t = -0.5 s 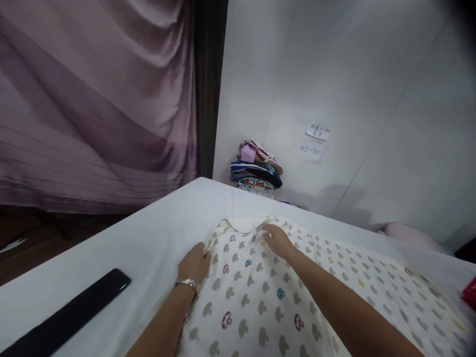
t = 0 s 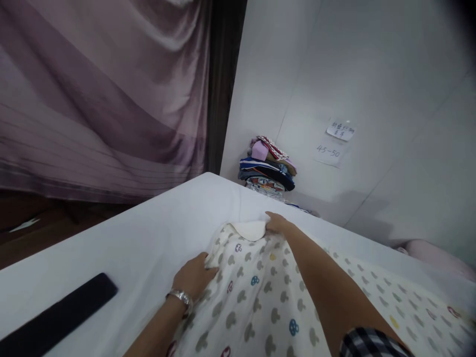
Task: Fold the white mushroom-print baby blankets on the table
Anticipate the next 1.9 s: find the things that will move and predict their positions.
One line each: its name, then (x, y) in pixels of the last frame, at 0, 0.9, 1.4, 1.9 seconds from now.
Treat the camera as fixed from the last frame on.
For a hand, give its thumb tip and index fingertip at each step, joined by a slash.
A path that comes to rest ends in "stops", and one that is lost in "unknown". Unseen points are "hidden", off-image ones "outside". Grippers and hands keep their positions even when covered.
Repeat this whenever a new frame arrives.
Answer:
white mushroom-print baby blanket: (305, 293) outside outside outside
left hand: (215, 267)/(209, 262) outside (171, 333)/(168, 313) outside
right hand: (268, 226)/(266, 214) (371, 345)/(357, 318) (337, 309)/(321, 289) (351, 323)/(345, 319)

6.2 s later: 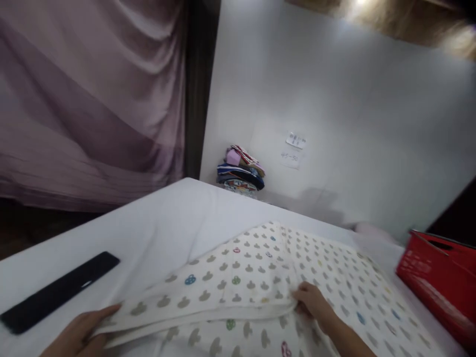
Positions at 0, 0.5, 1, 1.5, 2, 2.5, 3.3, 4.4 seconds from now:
white mushroom-print baby blanket: (286, 288) (288, 292) (290, 292) (296, 274) (297, 266) (297, 272) (295, 270) (296, 276)
right hand: (294, 294)/(299, 296) (288, 252)/(287, 247) (281, 241)/(276, 237) (272, 235)/(267, 228) (267, 230)/(260, 223) (272, 225)/(269, 225) (271, 226)/(270, 225) (276, 222)/(272, 223)

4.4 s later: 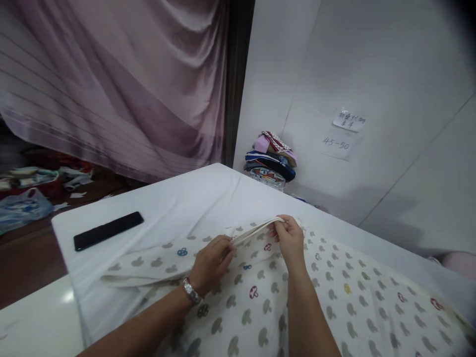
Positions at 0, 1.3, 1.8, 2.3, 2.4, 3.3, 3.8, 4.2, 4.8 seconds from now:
white mushroom-print baby blanket: (286, 293) (285, 289) (287, 288) (287, 290) (286, 291) (257, 277) (263, 282) (267, 280) (266, 291)
left hand: (232, 251)/(233, 252) (232, 243)/(234, 246) (229, 241)/(230, 239) (232, 241)/(236, 236) (233, 243)/(237, 237) (187, 269)/(193, 264) (153, 282)/(165, 270) (171, 273)/(182, 267) (166, 290)/(181, 279)
right hand: (277, 218)/(276, 219) (272, 222)/(276, 216) (271, 222)/(274, 220) (273, 221)/(274, 221) (274, 220)/(276, 221) (284, 225)/(291, 220) (282, 226)/(288, 220) (284, 224)/(289, 219) (283, 222)/(289, 219)

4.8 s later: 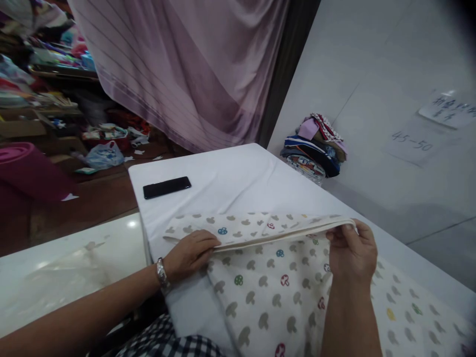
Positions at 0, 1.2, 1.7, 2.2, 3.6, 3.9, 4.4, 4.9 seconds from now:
white mushroom-print baby blanket: (312, 288) (291, 241) (278, 237) (280, 238) (282, 244) (284, 246) (286, 245) (310, 268)
left hand: (212, 251)/(223, 245) (222, 171)/(221, 177) (218, 185)/(214, 190) (210, 186)/(206, 190) stops
right hand: (344, 225)/(350, 222) (304, 140)/(308, 141) (275, 166)/(276, 164) (267, 170)/(275, 165) (267, 171)/(272, 170) (262, 171)/(270, 170) (254, 173)/(261, 170) (232, 206)/(241, 195)

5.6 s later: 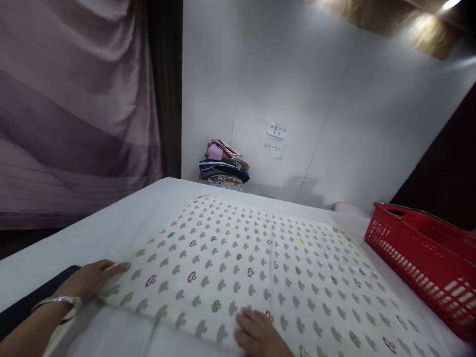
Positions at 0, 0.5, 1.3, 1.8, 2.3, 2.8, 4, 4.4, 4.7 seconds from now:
white mushroom-print baby blanket: (271, 270) (264, 268) (264, 267) (264, 267) (267, 262) (269, 261) (270, 258) (270, 256) (271, 254)
right hand: (240, 356)/(232, 333) (268, 349)/(260, 345) (268, 261)/(270, 244) (262, 233)/(263, 224) (268, 211)/(266, 212) (266, 212)/(264, 212) (268, 210)/(267, 210) (269, 219)/(270, 215) (268, 219)/(270, 215)

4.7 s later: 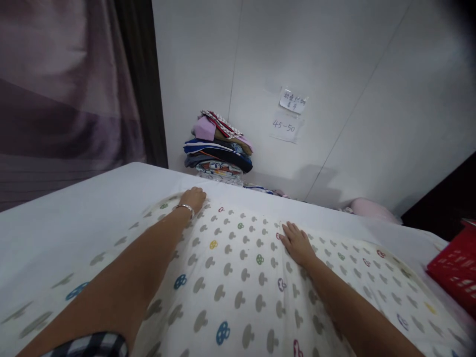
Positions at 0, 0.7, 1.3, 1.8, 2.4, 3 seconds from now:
white mushroom-print baby blanket: (283, 291) (283, 290) (283, 290) (282, 289) (272, 284) (263, 279)
left hand: (203, 198)/(205, 200) (213, 201)/(215, 199) (216, 197)/(218, 195) (239, 216)/(238, 207) (238, 214)/(237, 205) (297, 250)/(292, 236)
right hand: (281, 236)/(283, 226) (281, 236)/(282, 227) (272, 238)/(273, 227) (258, 231)/(261, 219) (332, 238)/(325, 233) (344, 241)/(339, 237)

